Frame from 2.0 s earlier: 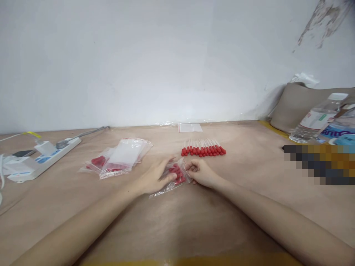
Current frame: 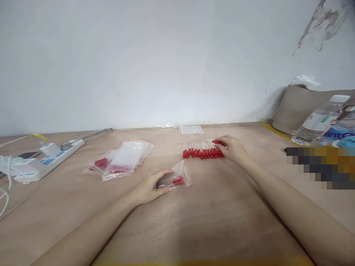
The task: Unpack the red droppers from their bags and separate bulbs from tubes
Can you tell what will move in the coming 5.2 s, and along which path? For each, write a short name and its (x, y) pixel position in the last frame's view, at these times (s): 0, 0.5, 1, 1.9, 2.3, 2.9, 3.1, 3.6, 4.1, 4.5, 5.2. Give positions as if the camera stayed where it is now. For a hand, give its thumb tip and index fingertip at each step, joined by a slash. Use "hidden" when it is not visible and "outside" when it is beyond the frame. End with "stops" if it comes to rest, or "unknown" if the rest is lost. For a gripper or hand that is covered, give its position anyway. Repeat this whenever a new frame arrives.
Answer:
clear zip bag: (174, 177) (175, 176) (174, 176) (177, 180) (176, 180) (174, 179) (167, 177) (163, 177) hidden hidden hidden
bunch of red droppers: (214, 142) (212, 141) (207, 146) hidden hidden hidden hidden hidden hidden hidden hidden
bunch of red droppers: (173, 182) (173, 182) (173, 182) (173, 182) (178, 183) (187, 174) (195, 167) (219, 137) (215, 143) (216, 146) (222, 144)
left hand: (172, 188)/(174, 171) (172, 189)/(174, 172) (172, 188)/(174, 172) (175, 185)/(180, 171) (175, 186)/(180, 172) (170, 187)/(175, 171) (166, 183)/(172, 172) (173, 193)/(182, 177) unknown
right hand: (217, 144)/(214, 141) (213, 145)/(211, 142) (206, 146)/(206, 147) (187, 189)/(184, 184) (187, 188)/(186, 182) (193, 180)/(192, 171) (204, 163)/(201, 160) (224, 141)/(221, 137) (220, 147)/(215, 144) (220, 149)/(217, 148) (225, 145)/(224, 145)

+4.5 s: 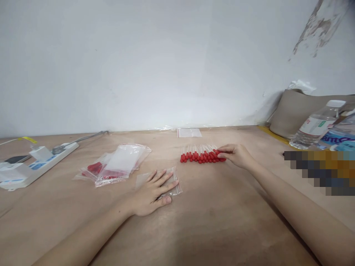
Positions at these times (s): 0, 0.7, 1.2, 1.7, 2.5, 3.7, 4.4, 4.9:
clear zip bag: hidden hidden (159, 184) (159, 192) (134, 159) hidden hidden hidden
stack of empty zip bags: (123, 160) (123, 160) (123, 160) (123, 160) (135, 159) (128, 153) stops
clear zip bag: hidden hidden hidden hidden hidden (123, 163) (161, 178) (162, 178)
right hand: (219, 153)/(216, 152) (224, 150)/(223, 149) (216, 152)/(215, 154) (186, 208)/(176, 193) (188, 195)/(184, 189) (189, 194)/(184, 188) (189, 192)/(183, 186) (179, 186)/(179, 188)

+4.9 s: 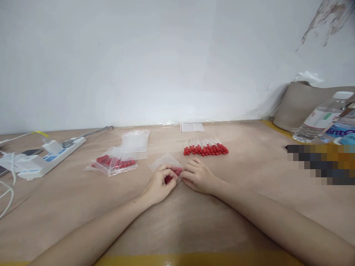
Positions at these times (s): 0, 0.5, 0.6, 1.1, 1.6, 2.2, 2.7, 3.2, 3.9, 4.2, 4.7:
clear zip bag: (166, 168) (167, 168) (167, 167) (172, 183) (174, 179) (173, 179) (173, 179) (173, 178) (171, 178) stops
bunch of red droppers: hidden hidden hidden hidden hidden hidden (174, 177) (178, 172) (205, 144) (185, 138) (178, 148)
left hand: (176, 178)/(177, 181) (176, 178)/(177, 182) (174, 177)/(176, 180) (171, 182)/(177, 171) (173, 188)/(174, 169) (172, 190)/(174, 172) (172, 190)/(173, 172) (169, 186)/(170, 167) (167, 186)/(169, 169) (165, 161)/(168, 157) (176, 139)/(178, 144)
right hand: (182, 176)/(183, 178) (182, 175)/(182, 179) (182, 176)/(181, 180) (190, 179)/(188, 180) (188, 180)/(179, 166) (181, 179)/(179, 174) (184, 176)/(176, 176) (187, 170)/(182, 170) (213, 141)/(209, 141) (189, 139)/(186, 137) (178, 152)/(178, 148)

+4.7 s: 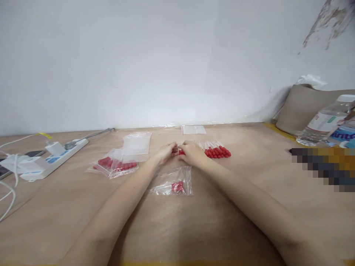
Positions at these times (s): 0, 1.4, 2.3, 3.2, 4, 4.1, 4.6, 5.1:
bunch of red droppers: (171, 188) (171, 188) (179, 180) (206, 132) (194, 144) (194, 147) hidden hidden
left hand: (178, 141)/(180, 146) (172, 191)/(177, 174) (170, 187)/(176, 171) (169, 190)/(176, 176) (169, 189)/(177, 176) (169, 189)/(177, 176) (170, 189)/(177, 176) (168, 174)/(167, 168)
right hand: (180, 155)/(180, 150) (184, 187)/(183, 183) (184, 180)/(184, 175) (213, 132)/(208, 127) (196, 143)/(194, 142) (195, 146)/(193, 145) (192, 177)/(188, 177) (193, 181)/(184, 171)

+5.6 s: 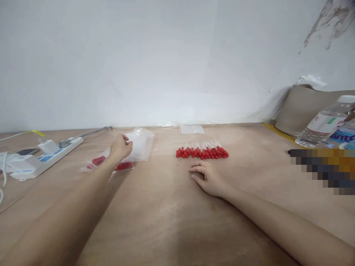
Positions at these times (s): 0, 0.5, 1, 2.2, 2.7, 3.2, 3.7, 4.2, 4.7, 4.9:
clear zip bag: (121, 165) (120, 163) (119, 163) (199, 184) (194, 187) (189, 183) (189, 180) (188, 179) stops
left hand: (133, 144)/(130, 143) (119, 175)/(123, 171) (114, 175)/(120, 169) (185, 181)/(181, 176) (180, 181)/(177, 174) (178, 178)/(177, 175) (172, 175)/(178, 172) (177, 175)/(179, 175) (181, 183)/(176, 170) (182, 181)/(180, 170)
right hand: (194, 176)/(189, 172) (194, 176)/(189, 173) (194, 176)/(190, 173) (201, 173)/(197, 166) (178, 179)/(173, 177) (179, 173)/(177, 175) (196, 178)/(194, 177) (199, 180)/(196, 176) (199, 178)/(197, 176) (200, 177)/(197, 177)

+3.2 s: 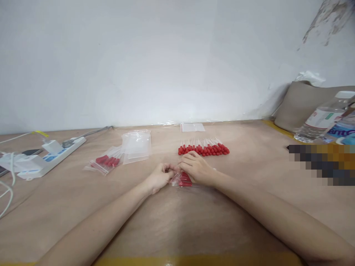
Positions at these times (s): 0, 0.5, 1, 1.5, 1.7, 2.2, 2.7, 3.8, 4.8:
bunch of red droppers: hidden hidden hidden hidden (188, 173) (187, 174) (185, 171) (174, 148) (177, 148)
left hand: (180, 175)/(179, 172) (174, 172)/(180, 170) (180, 172)/(182, 172) (184, 179)/(179, 168) (185, 177)/(183, 168) (183, 175)/(186, 173) (180, 171)/(182, 167) (174, 154)/(176, 151) (170, 172)/(169, 171)
right hand: (182, 170)/(180, 172) (198, 174)/(197, 174) (201, 177)/(198, 172) (202, 174)/(199, 173) (202, 174)/(199, 173) (202, 174)/(198, 173) (202, 175)/(197, 172) (203, 174)/(197, 174) (203, 180)/(198, 173)

